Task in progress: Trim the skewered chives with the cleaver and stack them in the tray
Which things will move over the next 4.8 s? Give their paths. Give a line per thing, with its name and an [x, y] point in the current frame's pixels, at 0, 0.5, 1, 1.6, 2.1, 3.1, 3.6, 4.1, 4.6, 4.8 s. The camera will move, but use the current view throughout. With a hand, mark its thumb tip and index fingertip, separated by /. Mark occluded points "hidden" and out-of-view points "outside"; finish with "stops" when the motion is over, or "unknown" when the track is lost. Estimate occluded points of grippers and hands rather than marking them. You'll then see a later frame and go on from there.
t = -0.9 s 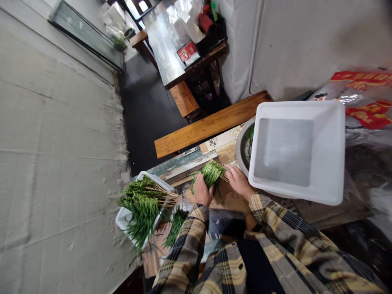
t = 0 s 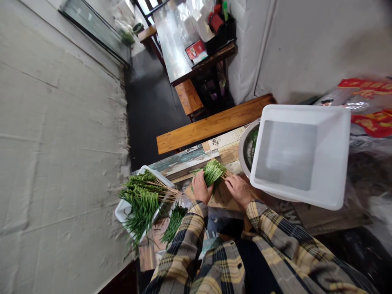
dark steel cleaver: [224, 222] [224, 222] [224, 222] [224, 222] [223, 227] [226, 223] [228, 223] [233, 227] [233, 223] [235, 221]
bunch of skewered chives: [213, 172] [214, 171] [215, 172] [213, 180] stops
left hand: [211, 183]/[206, 171] [212, 181]/[207, 169] [214, 183]/[203, 168] [188, 220]/[188, 215] [195, 229]/[196, 222] [180, 240]/[181, 233] [174, 244]/[167, 235] [182, 235]/[168, 221] [172, 242]/[162, 229] [150, 232]/[147, 224]
right hand: [227, 182]/[225, 181] [227, 178]/[225, 180] [228, 182]/[229, 173] [230, 188]/[231, 179] [236, 230]/[232, 221] [247, 247]/[246, 239] [252, 247]/[247, 242] [256, 257]/[250, 247] [250, 256]/[252, 252] [251, 254]/[249, 244]

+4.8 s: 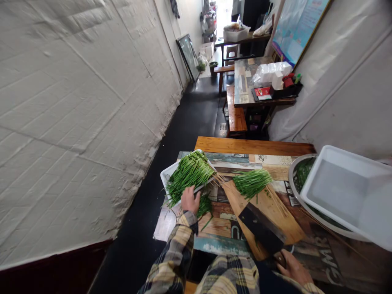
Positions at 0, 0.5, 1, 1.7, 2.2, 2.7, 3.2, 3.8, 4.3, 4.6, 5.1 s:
dark steel cleaver: [263, 229] [261, 228] [260, 225] [302, 248] [306, 251] [299, 235] [291, 227] [297, 225] [300, 223] [295, 220] [285, 226]
bunch of skewered chives: hidden [194, 173] [205, 188] [260, 217] [258, 214] [252, 214] [254, 214] [260, 217] [270, 221] [271, 220] [273, 221]
left hand: [199, 193]/[196, 186] [202, 172]/[200, 167] [210, 185]/[209, 181] [268, 212]/[266, 208] [264, 210]/[260, 197] [267, 222]/[265, 203] [270, 227]/[263, 204] [271, 228]/[272, 209] [284, 226]/[284, 208] [289, 234]/[283, 210] [259, 239]/[248, 216]
right hand: [280, 263]/[278, 256] [279, 262]/[275, 252] [282, 260]/[280, 256] outside outside [331, 281]/[327, 274] [325, 276]/[321, 269] [338, 278]/[333, 273] [349, 278]/[343, 272] [341, 279]/[335, 271] [323, 273]/[317, 267]

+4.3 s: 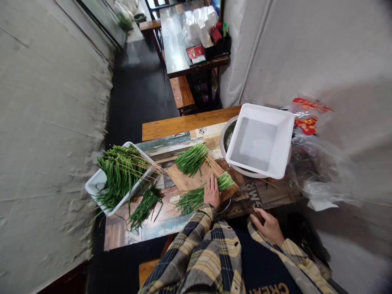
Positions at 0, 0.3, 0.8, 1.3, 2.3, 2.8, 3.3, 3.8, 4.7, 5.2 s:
dark steel cleaver: [230, 185] [227, 183] [218, 193] [212, 197] [211, 211] [220, 209] [231, 208] [232, 201] [223, 194] [213, 187]
bunch of skewered chives: [207, 194] [207, 193] [208, 193] [206, 195] [214, 191] [215, 191] [223, 192] [216, 189] [207, 174] [203, 179]
left hand: [219, 193]/[217, 178] [221, 198]/[215, 180] [198, 214]/[186, 198] [209, 208]/[200, 188] [203, 208]/[200, 198] [209, 205]/[201, 192] [217, 200]/[216, 196] [209, 191]/[208, 189] [201, 178]/[198, 168] [198, 197]/[184, 186]
right hand: [253, 216]/[252, 212] [248, 219]/[248, 213] [237, 221]/[236, 217] [227, 226]/[227, 222] [226, 233]/[228, 233] [238, 228]/[237, 225] [247, 225]/[245, 220] [247, 223]/[244, 216] [238, 214]/[236, 208] [232, 210]/[231, 208]

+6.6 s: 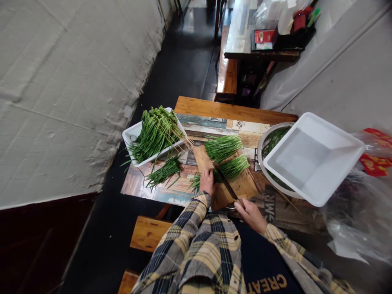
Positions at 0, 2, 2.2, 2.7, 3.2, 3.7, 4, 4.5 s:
dark steel cleaver: [226, 184] hidden [208, 197] [208, 196] [209, 195] [222, 206] [231, 209] [235, 207]
bunch of skewered chives: hidden hidden hidden [150, 126] [149, 128] [198, 164] [230, 171] [237, 169]
left hand: [217, 183]/[214, 169] [164, 169]/[162, 160] [147, 144]/[143, 138] [143, 123]/[143, 116] [133, 135]/[134, 129] [212, 156]/[211, 156] [245, 167]/[239, 165] [246, 164]/[244, 165]

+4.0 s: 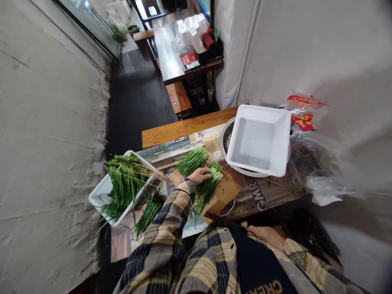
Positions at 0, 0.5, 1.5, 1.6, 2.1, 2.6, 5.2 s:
dark steel cleaver: [222, 220] [225, 217] [230, 222] [229, 222] [230, 225] hidden [201, 220]
bunch of skewered chives: [207, 185] [215, 178] [213, 177] [214, 177] [211, 182] stops
left hand: [214, 176]/[210, 177] [219, 171]/[217, 172] [215, 171]/[213, 168] [215, 172]/[212, 167] [224, 204]/[223, 196] [202, 202]/[191, 192] [146, 217]/[145, 212]
right hand: [250, 238]/[251, 240] [253, 232]/[256, 235] [251, 234]/[253, 237] [251, 235]/[252, 236] [248, 235]/[250, 231] unknown

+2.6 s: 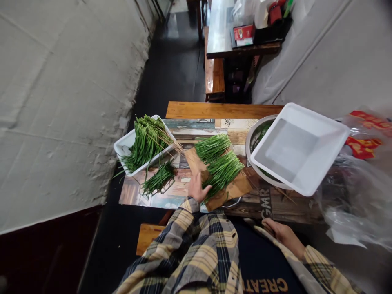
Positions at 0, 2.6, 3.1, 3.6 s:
dark steel cleaver: hidden [204, 200] [210, 195] hidden
bunch of skewered chives: [223, 171] [223, 171] [223, 171] [226, 162]
left hand: [209, 185]/[201, 173] [156, 178]/[155, 174] [177, 170]/[179, 165] [231, 177]/[233, 158]

